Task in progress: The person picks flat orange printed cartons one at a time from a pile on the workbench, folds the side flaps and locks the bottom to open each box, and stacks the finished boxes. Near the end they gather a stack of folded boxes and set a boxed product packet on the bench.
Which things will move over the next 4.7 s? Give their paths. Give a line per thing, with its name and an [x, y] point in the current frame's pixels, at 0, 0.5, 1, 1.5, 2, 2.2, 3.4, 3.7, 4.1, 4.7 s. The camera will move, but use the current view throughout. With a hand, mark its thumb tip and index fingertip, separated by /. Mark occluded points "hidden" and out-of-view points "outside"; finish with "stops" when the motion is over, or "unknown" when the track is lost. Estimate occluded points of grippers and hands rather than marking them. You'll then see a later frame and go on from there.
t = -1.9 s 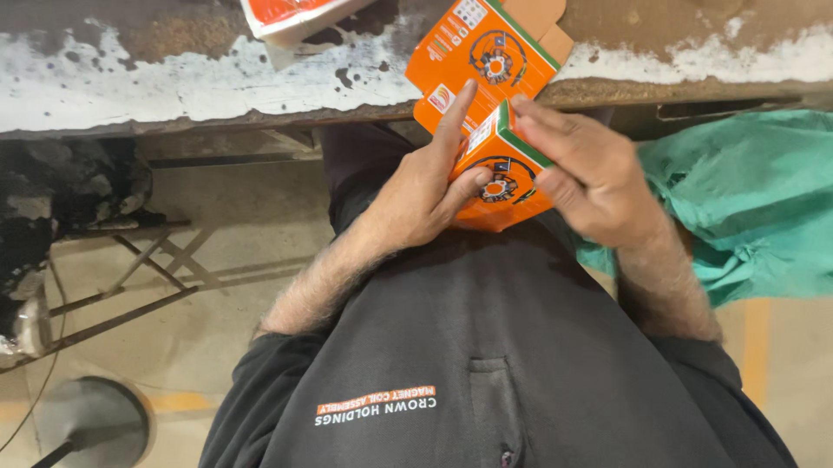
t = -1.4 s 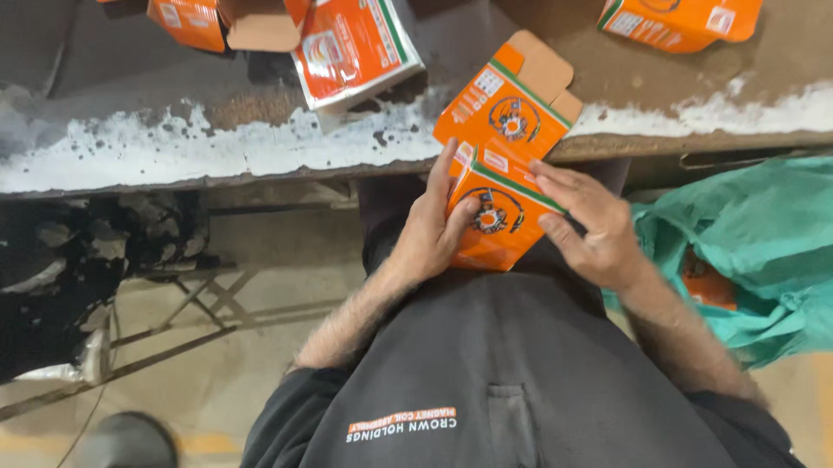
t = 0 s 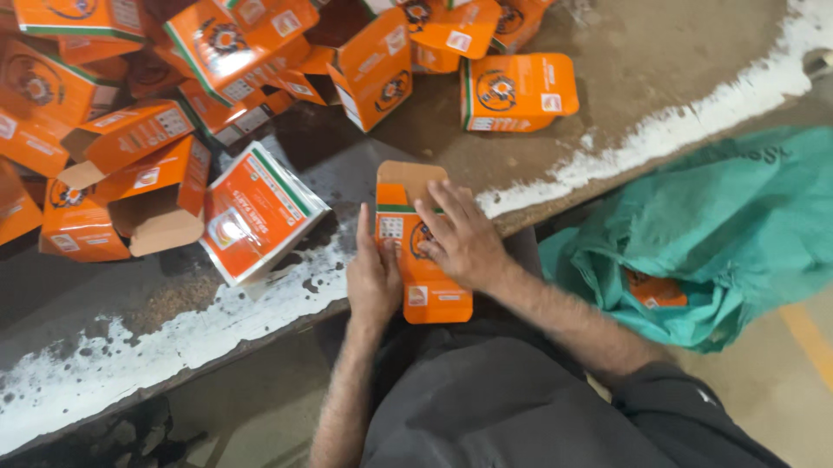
orange printed carton: [423, 244] [436, 235] [473, 189] [449, 199] [443, 207] [435, 217] [433, 258] [433, 263] [441, 272] [445, 263]
left hand: [389, 241]/[360, 206] [414, 244]/[388, 214] [428, 217]/[419, 181] [438, 200]/[424, 147] [441, 207]/[422, 148] [435, 200]/[431, 172] [442, 224]/[414, 148] [435, 220]/[419, 161] [420, 239]/[391, 181] [419, 262]/[390, 211]
right hand: [421, 248]/[421, 199] [411, 216]/[416, 164] [449, 185]/[484, 109] [493, 183]/[518, 143] [478, 178]/[475, 164] [478, 175]/[460, 183] [442, 220]/[443, 201] [435, 225]/[433, 198] [446, 245]/[434, 214] [457, 231]/[442, 208]

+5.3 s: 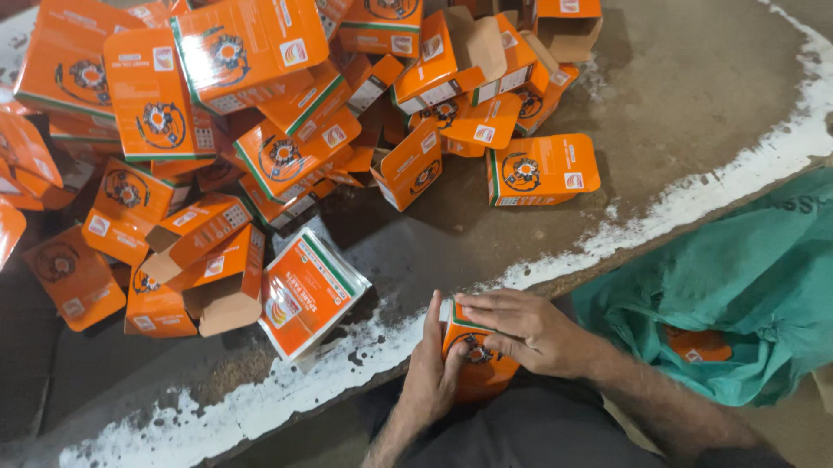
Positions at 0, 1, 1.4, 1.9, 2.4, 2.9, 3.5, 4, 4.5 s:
orange printed carton: [479, 351] [439, 302] [97, 340] hidden hidden hidden hidden hidden hidden
green woven sack: [722, 292] [722, 292] [722, 292] [722, 292] [722, 292] [722, 292] [722, 292] [692, 321] [664, 347]
left hand: [462, 345]/[434, 294] [406, 342]/[356, 279] [226, 293]/[118, 286] unknown
right hand: [487, 346]/[466, 312] [495, 278]/[493, 258] [493, 270]/[492, 253] [492, 270]/[491, 252] [491, 271]/[491, 254] [487, 273]/[488, 254] [534, 293]/[535, 273] unknown

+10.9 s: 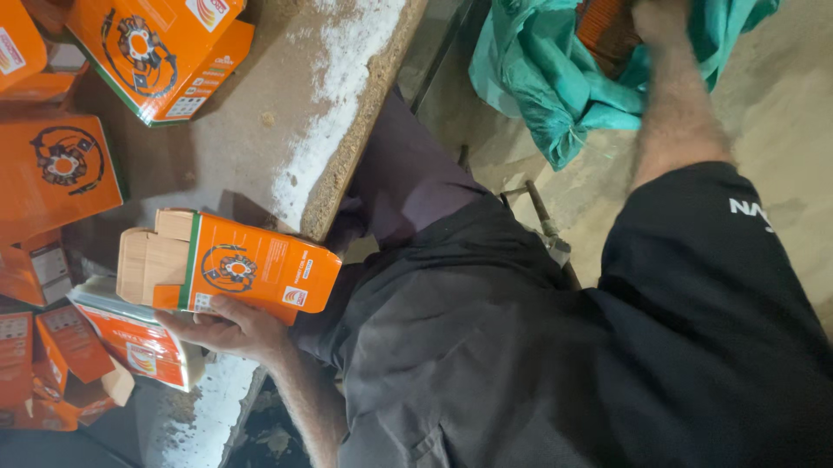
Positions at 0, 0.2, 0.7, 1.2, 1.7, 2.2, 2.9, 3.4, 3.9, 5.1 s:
orange printed carton: [234, 269] [234, 268] [234, 268] [236, 267] [238, 265] [241, 261] [217, 258] [200, 369] stops
stack of flat orange cartons: hidden hidden hidden hidden outside [620, 2] outside [361, 216] [117, 288] [107, 259]
left hand: [211, 300]/[160, 314] [207, 301]/[155, 312] [209, 300]/[155, 312] [212, 297]/[161, 311] [215, 291]/[164, 307] [218, 289]/[161, 307] [200, 288]/[163, 294] [361, 297]/[277, 269] [224, 321]/[76, 330] [206, 295]/[5, 330]

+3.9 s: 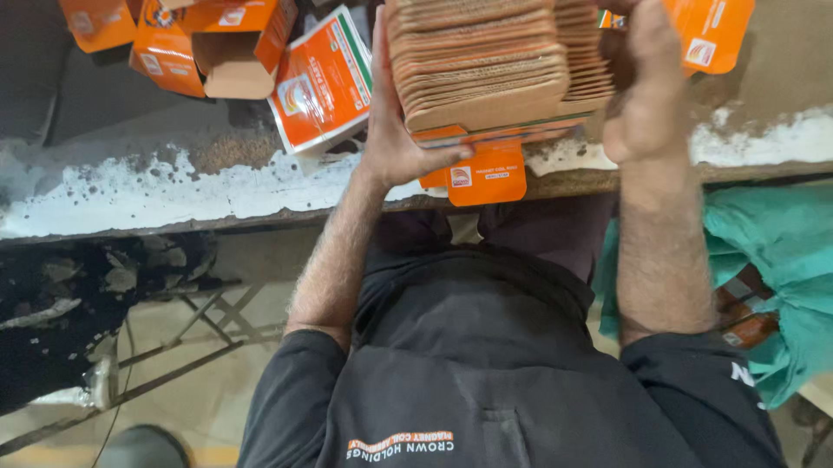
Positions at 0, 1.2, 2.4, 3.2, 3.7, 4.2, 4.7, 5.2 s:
stack of flat orange cartons: [497, 65] [521, 48] [528, 20] [505, 55] [501, 43] [428, 82] [405, 113] [406, 129]
blue plastic tie strap: hidden hidden hidden hidden hidden [530, 19] [509, 68] [535, 120]
left hand: [465, 160]/[379, 36] [491, 136]/outside [486, 105]/outside [451, 130]/[416, 13] [453, 115]/outside [362, 121]/[380, 72] [310, 137]/[357, 94] [302, 148]/[348, 95]
right hand: [644, 27]/[603, 9] [621, 27]/outside [545, 111]/outside [517, 143]/[523, 73] [508, 152]/[518, 79] [532, 170]/[533, 56] [516, 149]/[547, 128] [540, 152]/[571, 90]

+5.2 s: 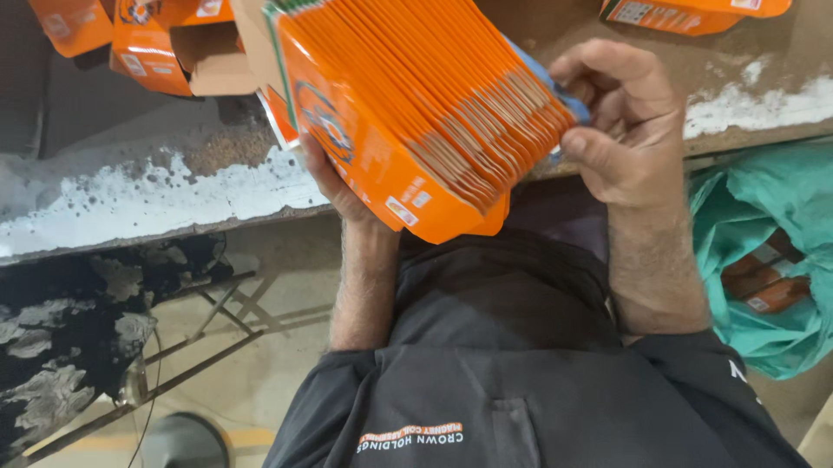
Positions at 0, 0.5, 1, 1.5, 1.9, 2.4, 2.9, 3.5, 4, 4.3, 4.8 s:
orange printed carton: [488, 221] [488, 221] [488, 221] [488, 221] [488, 221] [543, 167] [568, 179] [443, 123] [396, 141] [290, 85] outside
stack of flat orange cartons: [410, 110] [326, 128] [450, 115] [424, 122] [342, 163] [419, 183] [514, 104] [481, 168] stops
blue plastic tie strap: [553, 91] [679, 235] hidden hidden hidden hidden hidden hidden hidden hidden hidden
left hand: [300, 141]/[345, 78] [272, 180]/[298, 126] [387, 127]/[395, 83] [365, 122]/[386, 96] [260, 196]/[292, 146] [343, 181]/[366, 147] [459, 60]/[481, 49] [465, 73]/[433, 30] [497, 75]/[466, 28] [477, 74]/[431, 12] [461, 108]/[437, 55]
right hand: [560, 127]/[594, 52] [700, 219]/[710, 202] [607, 172]/[604, 166] unknown

